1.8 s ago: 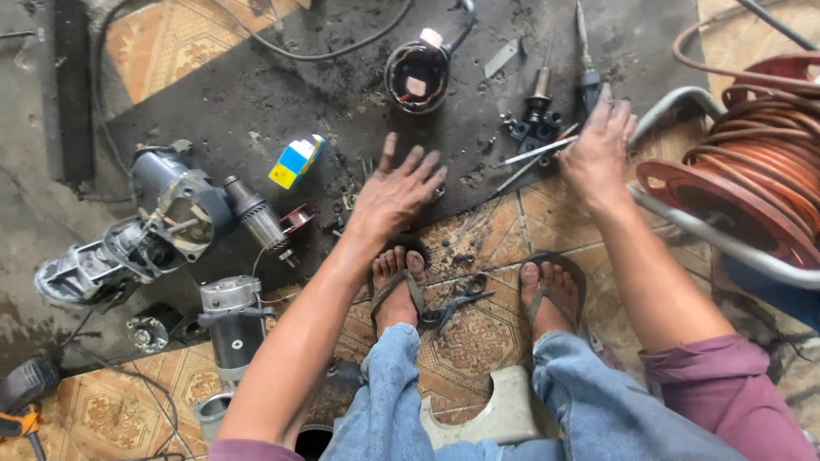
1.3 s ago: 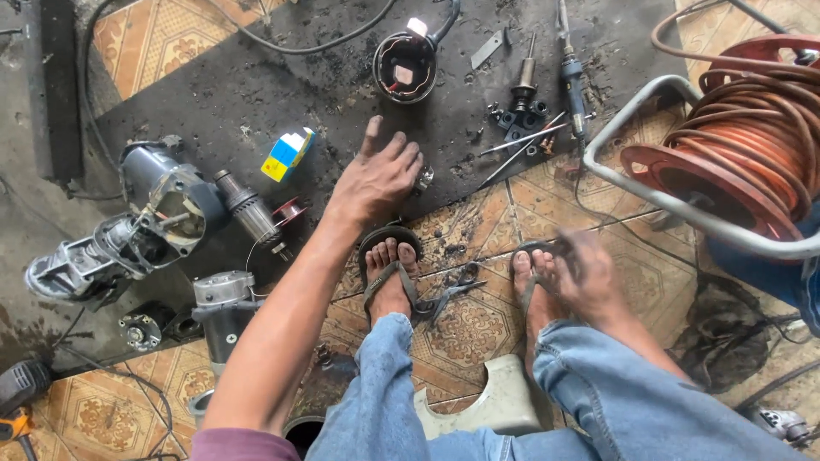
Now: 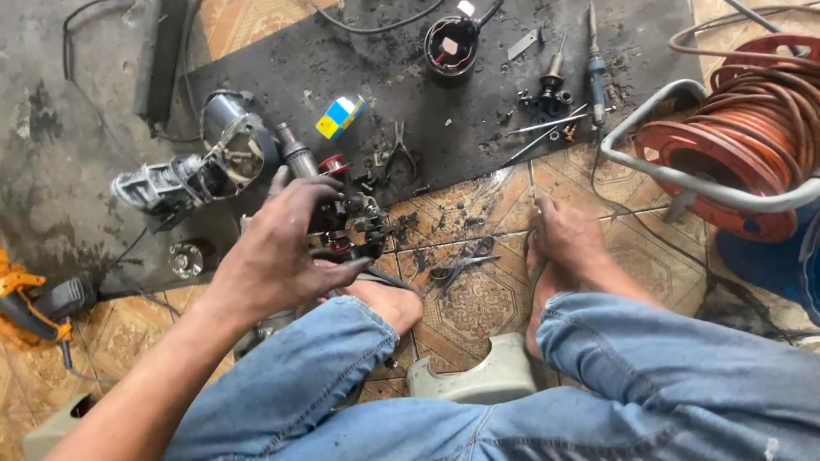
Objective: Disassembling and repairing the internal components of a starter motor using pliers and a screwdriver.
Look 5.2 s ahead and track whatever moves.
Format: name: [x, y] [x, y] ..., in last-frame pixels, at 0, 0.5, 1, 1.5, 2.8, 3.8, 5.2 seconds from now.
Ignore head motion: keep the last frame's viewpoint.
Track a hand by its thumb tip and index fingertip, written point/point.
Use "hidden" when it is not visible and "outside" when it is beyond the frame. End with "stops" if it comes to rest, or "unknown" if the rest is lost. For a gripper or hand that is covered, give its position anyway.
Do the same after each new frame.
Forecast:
black brush holder assembly: [346, 228] [284, 284] [300, 318] [373, 318] [369, 299] [412, 329] [387, 303]
black-handled scissors: [459, 269] [459, 270] [592, 144] [558, 317] [460, 460] [472, 384] [467, 395]
left hand: [355, 266]/[337, 195] [313, 321]/[272, 247] [327, 372]/[266, 279] [384, 360]/[349, 267] [381, 330]/[358, 239] [409, 352]/[411, 274] [404, 314]/[360, 275]
right hand: [535, 214]/[541, 203] [488, 262]/[473, 247] [587, 152]/[567, 147] [624, 247]/[599, 215] [589, 305]/[581, 299] [515, 280]/[541, 251] [499, 294]/[522, 304]

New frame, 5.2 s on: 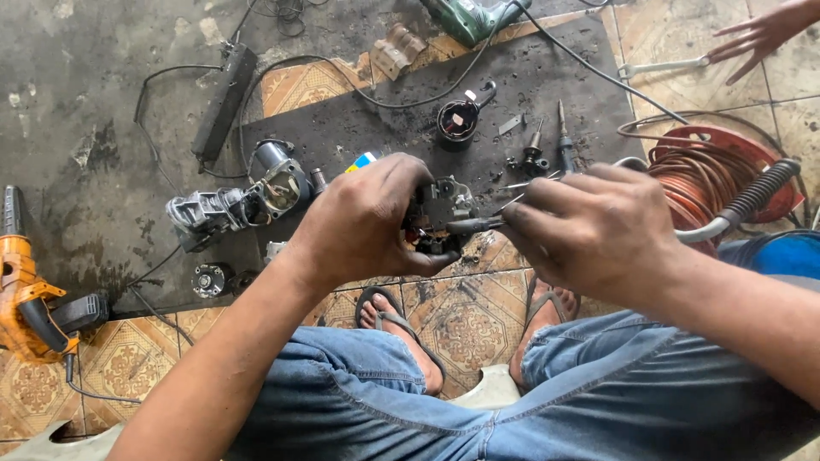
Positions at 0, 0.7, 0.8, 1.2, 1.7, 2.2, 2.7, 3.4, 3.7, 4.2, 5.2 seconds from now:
black brush holder assembly: [433, 220] [424, 214] [420, 212] [426, 210] [443, 227] [465, 265] [458, 267] [457, 264] [458, 260] [455, 260] [437, 225]
black-handled scissors: [497, 220] [500, 199] [492, 197] [501, 193] [542, 209] [511, 308] [497, 311] [508, 304] [509, 301] [502, 292] hidden
small red insulating sleeve: [540, 243] [540, 243] [540, 243] [538, 251] [536, 262] [534, 273] [518, 277] [501, 261] [493, 255] [484, 246] [454, 199]
left hand: [440, 240]/[424, 188] [422, 253]/[419, 173] [423, 243]/[413, 166] [429, 241]/[417, 165] [451, 252]/[433, 186] [456, 271]/[461, 237] [446, 251]/[443, 242] [448, 277]/[441, 235] [456, 281]/[444, 234] [446, 244]/[444, 236] [439, 254]/[422, 208]
right hand: [505, 210]/[520, 217] [567, 185]/[570, 159] [562, 224]/[557, 213] [544, 264]/[529, 240] [590, 153]/[586, 136] [556, 286]/[535, 273] [534, 294]/[515, 288] [537, 270]/[507, 276] [531, 265]/[503, 275] [501, 260]/[509, 218] [527, 255]/[512, 234]

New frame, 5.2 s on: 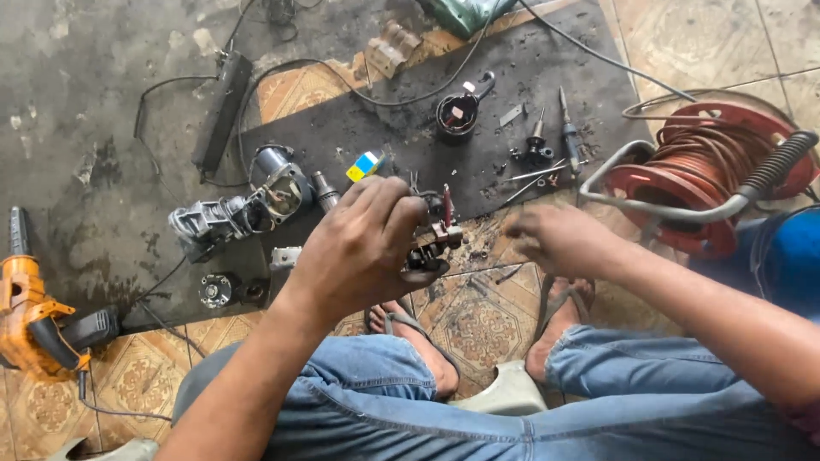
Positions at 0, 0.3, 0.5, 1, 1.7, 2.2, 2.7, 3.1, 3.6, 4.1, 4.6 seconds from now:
black brush holder assembly: [432, 233] [445, 231] [453, 234] [453, 237] [455, 263] [361, 243] [301, 257] [334, 243] [352, 264] [440, 331] [468, 318]
needle-nose pliers: [408, 190] [408, 190] [408, 190] [408, 190] [408, 190] [408, 190] [408, 190] [408, 190] [401, 197] [537, 293] [544, 303]
small red insulating sleeve: [447, 206] [454, 202] [459, 207] [458, 213] [486, 238] [384, 201] [324, 222] [354, 207] [378, 243] [473, 313] [489, 301]
left hand: [436, 261]/[415, 217] [449, 238]/[429, 209] [460, 235]/[436, 211] [461, 244]/[431, 221] [446, 289]/[453, 222] [387, 276]/[353, 195] [338, 288]/[289, 213] [365, 274]/[309, 202] [380, 307]/[337, 235] [445, 387]/[432, 291] [456, 324]/[463, 300]
right hand: [526, 256]/[510, 236] [451, 243]/[455, 208] [447, 238]/[461, 228] [465, 241]/[468, 225] [521, 234]/[499, 195] [479, 287]/[478, 285] [570, 242]/[566, 237] [445, 223]/[452, 215] [454, 217]/[449, 212] [584, 313]/[541, 280] [610, 350]/[556, 306]

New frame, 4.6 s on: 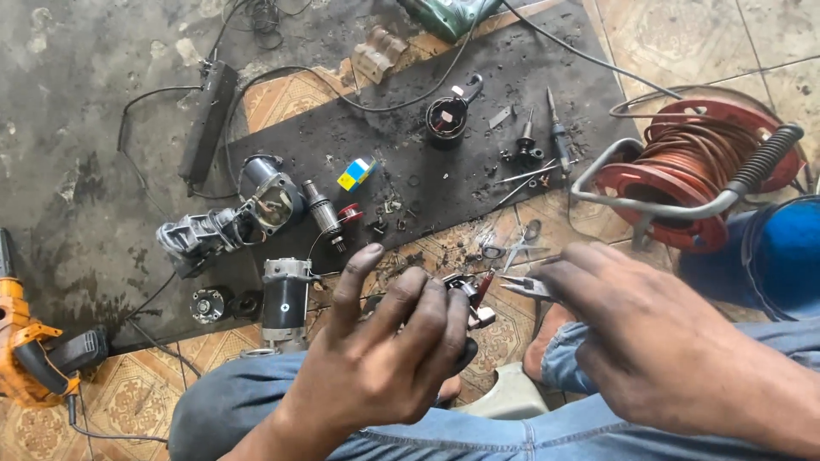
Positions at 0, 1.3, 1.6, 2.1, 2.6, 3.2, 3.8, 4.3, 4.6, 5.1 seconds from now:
black brush holder assembly: [461, 307] [461, 310] [461, 310] [482, 358] [476, 329] [473, 327] [470, 325] [480, 323] [480, 329] [487, 346]
needle-nose pliers: [529, 287] [540, 309] [542, 306] [548, 358] [552, 313] [558, 307] [580, 300] [566, 303] [559, 309] [561, 335]
small red insulating sleeve: [482, 289] [495, 291] [495, 291] [511, 357] [505, 328] [503, 323] [500, 307] [505, 309] [506, 320] [512, 349]
left hand: [449, 315]/[455, 290] [471, 348]/[456, 275] [469, 344]/[458, 273] [479, 352]/[480, 314] [460, 332]/[474, 303] [474, 364]/[476, 292] [484, 368]/[482, 280] [487, 372]/[479, 291] [477, 361]/[480, 292] [473, 330]/[484, 313]
right hand: [604, 332]/[549, 292] [574, 320]/[517, 288] [574, 314]/[519, 285] [588, 369]/[576, 378] [635, 353]/[549, 312] [612, 336]/[543, 309] [569, 278]/[548, 240] [608, 330]/[531, 295] [602, 334]/[527, 314] [612, 354]/[576, 378]

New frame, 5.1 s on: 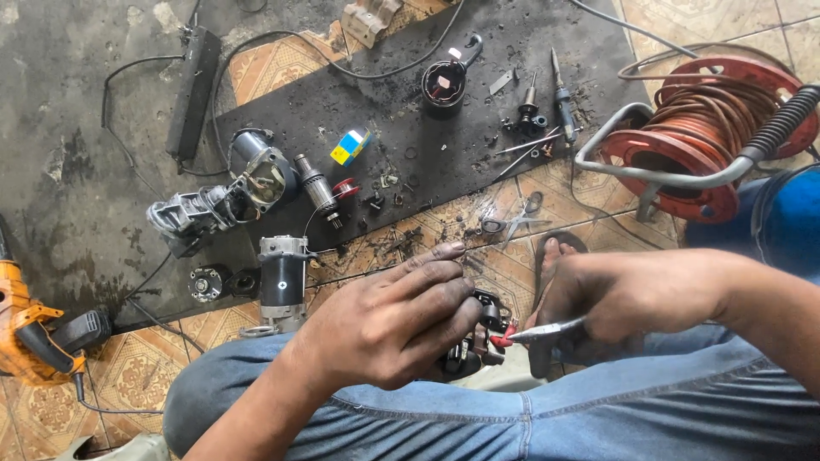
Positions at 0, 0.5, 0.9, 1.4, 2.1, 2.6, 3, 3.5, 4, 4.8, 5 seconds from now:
black brush holder assembly: [477, 336] [460, 316] [466, 316] [482, 341] [481, 348] [481, 327] [482, 330] [488, 358] [484, 334] [475, 322] [476, 324]
needle-nose pliers: [547, 332] [543, 290] [533, 286] [539, 319] [530, 320] [547, 304] [535, 304] [534, 336] [524, 314] [512, 298] [518, 298]
small red insulating sleeve: [504, 337] [493, 299] [503, 297] [514, 335] [509, 336] [507, 321] [512, 321] [522, 355] [508, 328] [497, 311] [500, 314]
left hand: [462, 319]/[473, 300] [475, 348]/[455, 268] [487, 346]/[459, 270] [473, 370]/[483, 291] [478, 331]/[491, 305] [468, 310]/[481, 295] [484, 311]/[490, 285] [480, 327]/[504, 307] [471, 310]/[489, 291] [462, 312]/[478, 279] [465, 317]/[477, 285]
right hand: [609, 340]/[571, 365] [608, 285]/[551, 234] [593, 264]/[553, 228] [565, 276]/[540, 267] [575, 280]/[577, 280] [580, 263]/[528, 255] [554, 261]/[522, 249] [572, 315]/[542, 286] [575, 275]/[550, 264] [560, 265]/[542, 258] [566, 253]/[529, 241]

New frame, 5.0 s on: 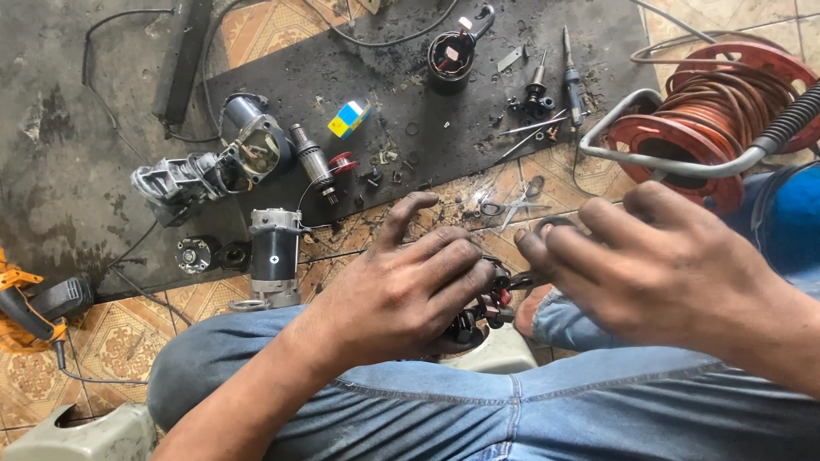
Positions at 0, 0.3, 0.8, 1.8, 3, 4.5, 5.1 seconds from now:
black brush holder assembly: [479, 305] [474, 287] [436, 235] [438, 199] [432, 206] stops
needle-nose pliers: [523, 279] [627, 223] [569, 309] [532, 234] stops
blue-handled soldering iron: [570, 76] [570, 76] [570, 76] [478, 87] [445, 119] [442, 116] [441, 114]
small red insulating sleeve: [504, 296] [500, 277] [448, 232] [449, 197] [442, 202] stops
left hand: [468, 297]/[482, 265] [479, 301]/[479, 244] [433, 257]/[438, 212] [428, 218]/[436, 183] [420, 220]/[433, 192] [418, 210]/[435, 189] [421, 204]/[436, 189]
right hand: [574, 234]/[537, 221] [690, 207]/[631, 186] [602, 326]/[606, 312] [545, 182]/[543, 171] [505, 204]/[501, 196] [504, 197]/[497, 194] [502, 193]/[499, 194]

